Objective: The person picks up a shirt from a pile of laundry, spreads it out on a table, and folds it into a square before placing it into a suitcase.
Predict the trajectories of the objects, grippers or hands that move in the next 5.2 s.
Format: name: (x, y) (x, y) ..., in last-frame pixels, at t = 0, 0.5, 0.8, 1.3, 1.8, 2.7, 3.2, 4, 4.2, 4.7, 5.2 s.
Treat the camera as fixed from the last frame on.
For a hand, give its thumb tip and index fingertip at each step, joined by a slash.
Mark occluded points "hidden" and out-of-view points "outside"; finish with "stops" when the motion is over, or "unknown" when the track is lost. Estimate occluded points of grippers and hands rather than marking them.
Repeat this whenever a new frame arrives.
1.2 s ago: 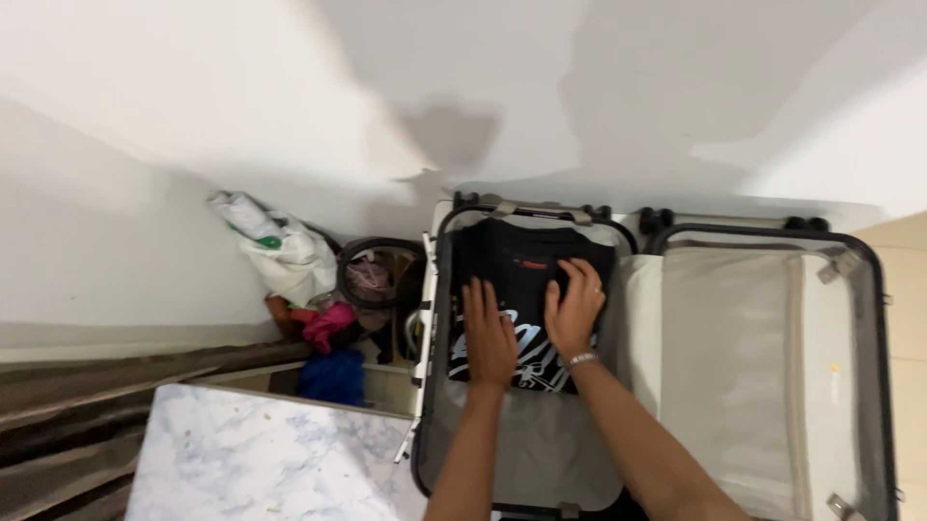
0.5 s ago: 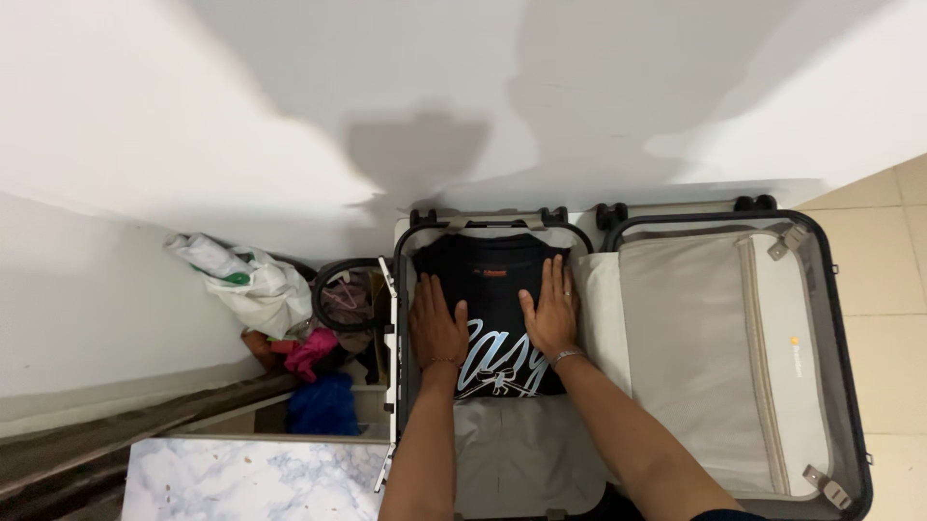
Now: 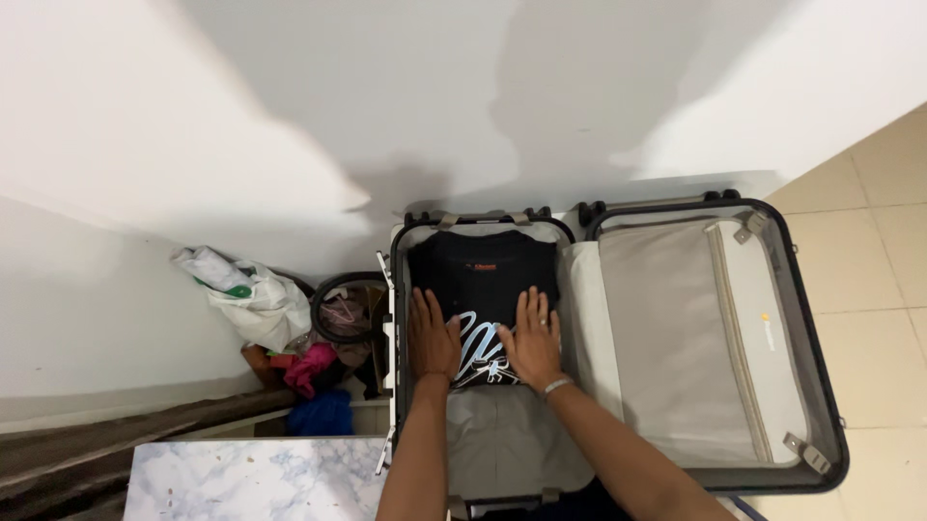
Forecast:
black T-shirt with light blue lettering: (482, 307) (482, 278) (480, 268) (488, 273) (478, 311) (490, 306) (477, 299) (485, 308) (481, 311) (471, 314) (481, 290)
left hand: (455, 313)/(426, 289) (447, 343)/(416, 317) (450, 345)/(417, 331) (477, 336)/(469, 325) (466, 348)/(458, 339) (469, 332)/(462, 336) (447, 277)/(421, 253) (457, 283)/(428, 259) (449, 291)/(418, 268) (441, 375)/(409, 353) (460, 405)/(450, 382)
right hand: (500, 325)/(525, 292) (507, 362)/(532, 322) (520, 360)/(531, 348) (549, 347)/(557, 335) (532, 306)/(554, 289) (547, 286)/(569, 281) (502, 259)/(531, 235) (512, 317)/(540, 285) (502, 342)/(529, 308) (489, 361)/(511, 324) (492, 398)/(493, 371)

